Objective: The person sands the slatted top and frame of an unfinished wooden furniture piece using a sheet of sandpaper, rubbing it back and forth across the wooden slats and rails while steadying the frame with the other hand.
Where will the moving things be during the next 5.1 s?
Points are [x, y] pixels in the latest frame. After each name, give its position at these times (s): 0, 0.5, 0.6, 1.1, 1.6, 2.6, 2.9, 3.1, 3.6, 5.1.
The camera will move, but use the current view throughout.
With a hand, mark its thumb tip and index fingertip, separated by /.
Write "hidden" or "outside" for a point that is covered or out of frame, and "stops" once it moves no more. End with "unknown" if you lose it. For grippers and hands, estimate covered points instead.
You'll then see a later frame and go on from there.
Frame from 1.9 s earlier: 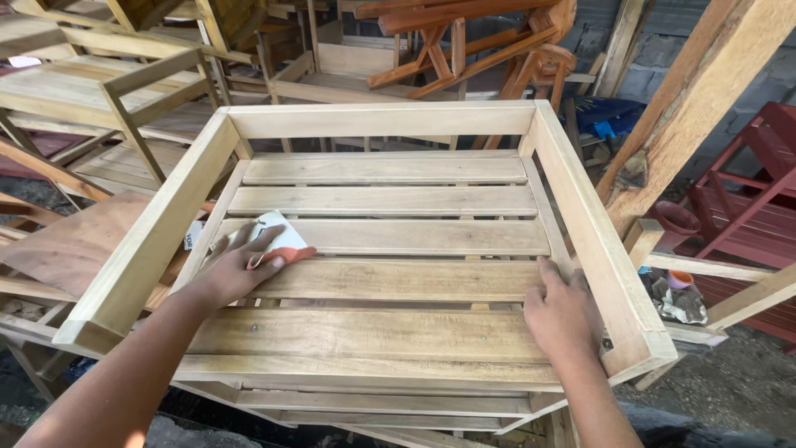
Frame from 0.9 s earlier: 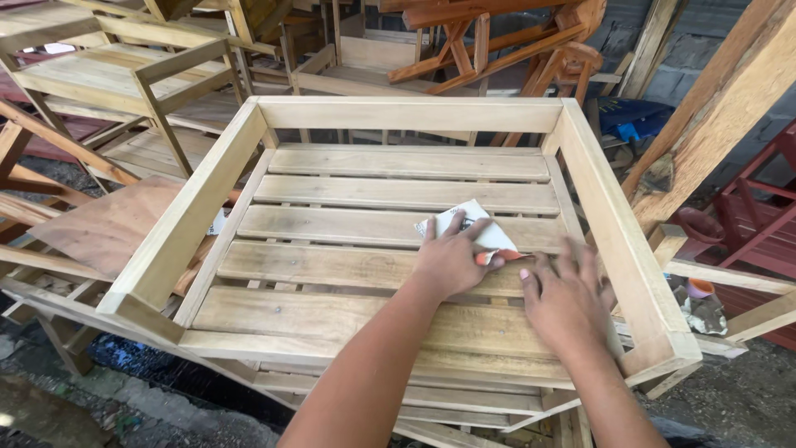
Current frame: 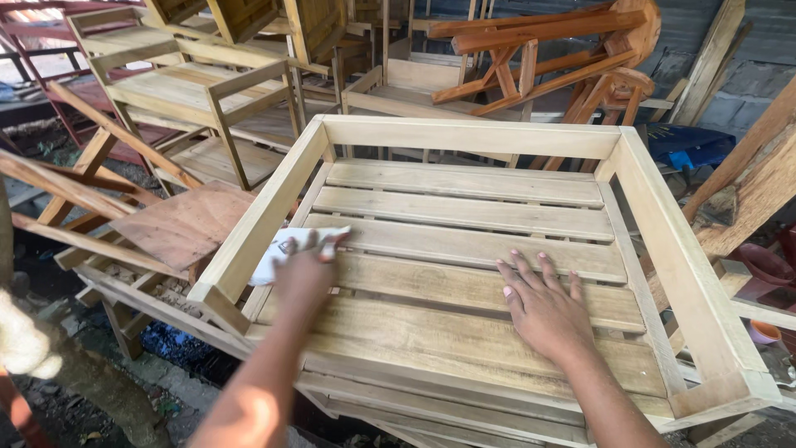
white-backed orange sandpaper sheet: [296, 254] [310, 248] [373, 250] [366, 245] [385, 247] [354, 259] [292, 233] [305, 266] [301, 256] [296, 234]
left hand: [335, 245]/[330, 231] [347, 244]/[340, 230] [404, 265]/[394, 240] [395, 256]/[383, 230] [416, 265]/[414, 253] [384, 261]/[377, 242] [303, 246]/[306, 230] [334, 265]/[331, 240] [325, 251]/[321, 232] [304, 246]/[308, 231]
right hand: [508, 290]/[502, 263] [505, 291]/[499, 267] [505, 291]/[498, 269] [502, 293]/[497, 271] [502, 296]/[498, 274] [504, 297]/[502, 273] [507, 300]/[500, 275] [451, 293]/[452, 257] [418, 307]/[431, 274] [552, 266]/[558, 252]

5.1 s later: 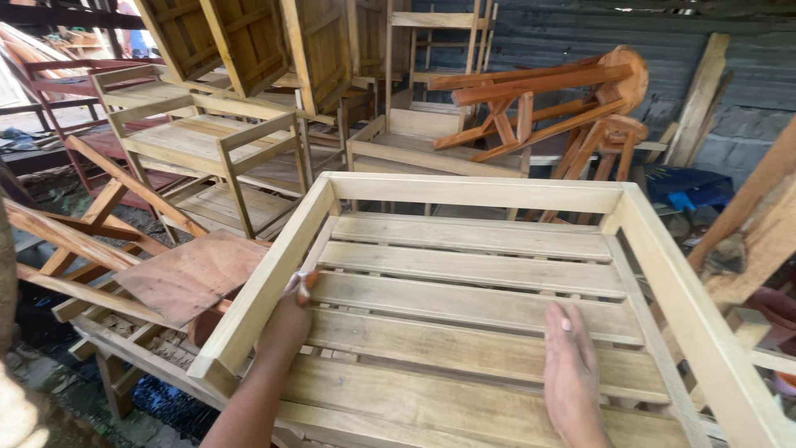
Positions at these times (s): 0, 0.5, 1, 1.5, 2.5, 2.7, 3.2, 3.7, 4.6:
white-backed orange sandpaper sheet: [300, 286] [528, 319] [597, 317] [427, 302] [469, 305] [597, 306] [621, 314] [620, 313] [557, 303]
left hand: [308, 299]/[312, 283] [519, 323]/[518, 316] [351, 294]/[345, 278] [350, 304]/[343, 285] [374, 304]/[365, 277] [376, 303]/[366, 275] [394, 304]/[374, 272] [405, 304]/[384, 275] [412, 311]/[405, 280]
right hand: [565, 323]/[569, 305] [545, 349]/[528, 310] [613, 336]/[572, 295] [425, 323]/[415, 299] [445, 316]/[447, 291] [574, 315]/[578, 309] [596, 318]/[599, 301] [592, 305]/[589, 295] [561, 306]/[567, 298]

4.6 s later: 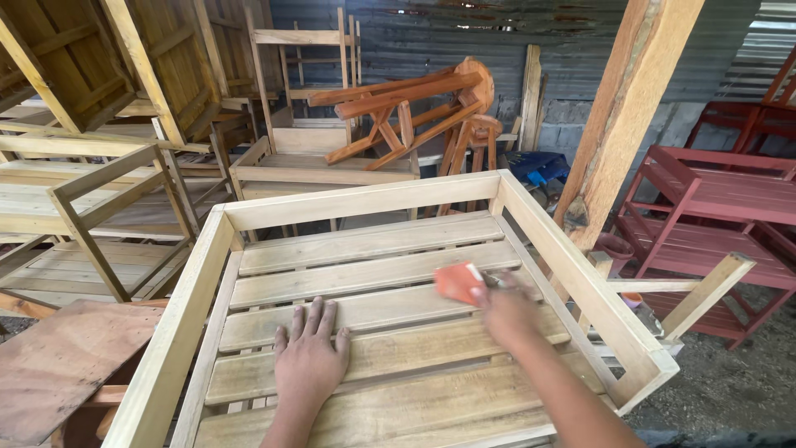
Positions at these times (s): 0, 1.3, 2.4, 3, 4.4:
white-backed orange sandpaper sheet: [470, 284] [513, 282] [510, 280] [445, 285] [407, 362]
left hand: [343, 328]/[329, 300] [346, 331]/[328, 304] [346, 332]/[328, 305] [349, 328]/[329, 301] [409, 395]/[419, 366]
right hand: [474, 286]/[476, 277] [506, 313]/[512, 295] [507, 302]/[512, 279] [445, 308]/[450, 308] [512, 357]/[514, 322]

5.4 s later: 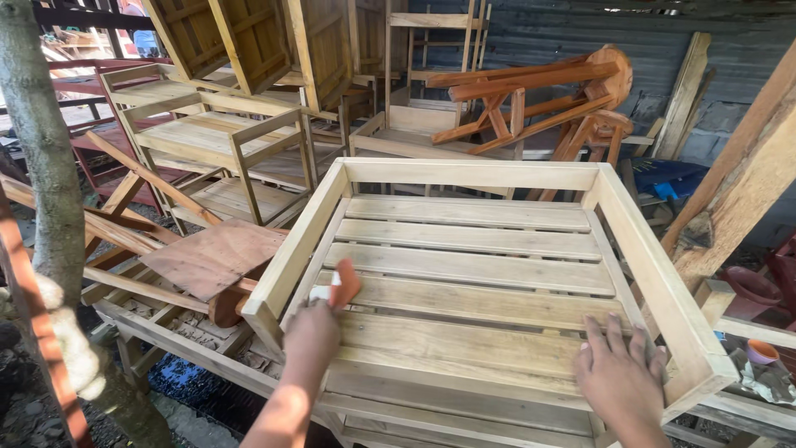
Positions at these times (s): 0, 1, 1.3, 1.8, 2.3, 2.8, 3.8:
white-backed orange sandpaper sheet: [336, 289] [396, 311] [414, 317] [395, 321] [327, 305] [279, 292] [312, 290]
left hand: [343, 312]/[322, 311] [370, 326]/[380, 310] [406, 335]/[406, 311] [371, 331]/[380, 304] [357, 331]/[346, 299] [309, 304]/[312, 304] [329, 302]/[320, 290]

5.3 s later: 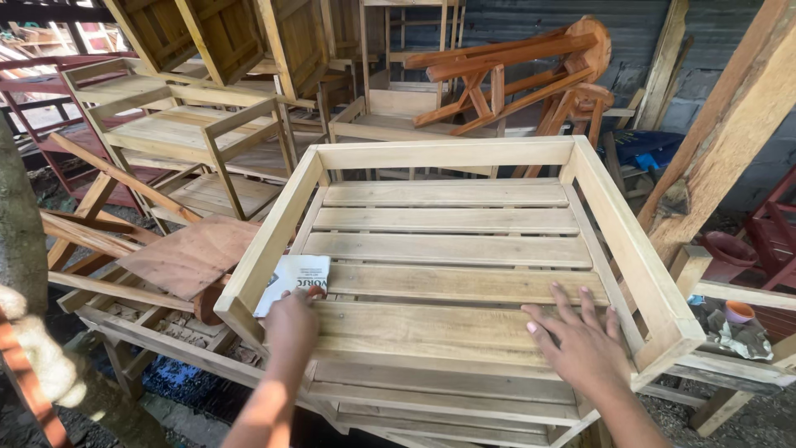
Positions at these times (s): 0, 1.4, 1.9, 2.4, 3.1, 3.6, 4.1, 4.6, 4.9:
white-backed orange sandpaper sheet: [294, 284] [290, 285] [469, 289] [369, 281] [366, 279] [385, 281] [427, 283] [471, 285] [439, 283]
left hand: [303, 300]/[316, 291] [311, 302]/[320, 297] [505, 324]/[499, 307] [372, 304]/[381, 301] [366, 303]/[370, 300] [387, 308]/[395, 302] [431, 310]/[438, 306] [473, 314]/[471, 308] [445, 314]/[462, 309]
right hand: [531, 325]/[525, 307] [522, 328]/[520, 308] [526, 328]/[521, 306] [537, 335]/[533, 307] [549, 333]/[551, 312] [553, 334]/[553, 312] [559, 337]/[557, 318] stops

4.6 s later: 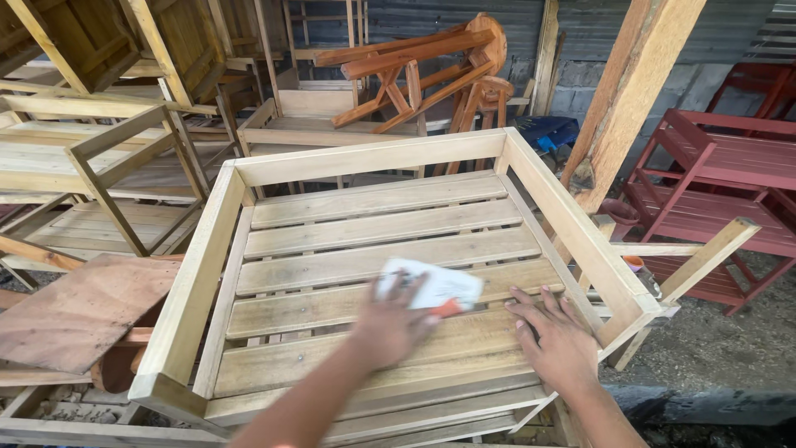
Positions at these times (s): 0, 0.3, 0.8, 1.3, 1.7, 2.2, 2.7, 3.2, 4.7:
white-backed orange sandpaper sheet: [429, 289] [397, 292] [476, 288] [487, 286] [463, 293] [478, 293] [509, 294] [496, 299] [457, 294]
left hand: [437, 318]/[431, 311] [408, 324]/[423, 314] [450, 352]/[459, 318] [523, 316]/[531, 307] [495, 324]/[508, 315] [519, 321]/[527, 308] [548, 327]/[557, 311] [542, 319]/[542, 308] [490, 327]/[495, 309]
right hand: [520, 324]/[511, 305] [516, 323]/[508, 307] [522, 332]/[542, 287] [528, 328]/[559, 289] [560, 326]/[582, 281] [567, 332]/[576, 288] [558, 338]/[575, 287] [559, 340]/[577, 279] [550, 330]/[573, 271]

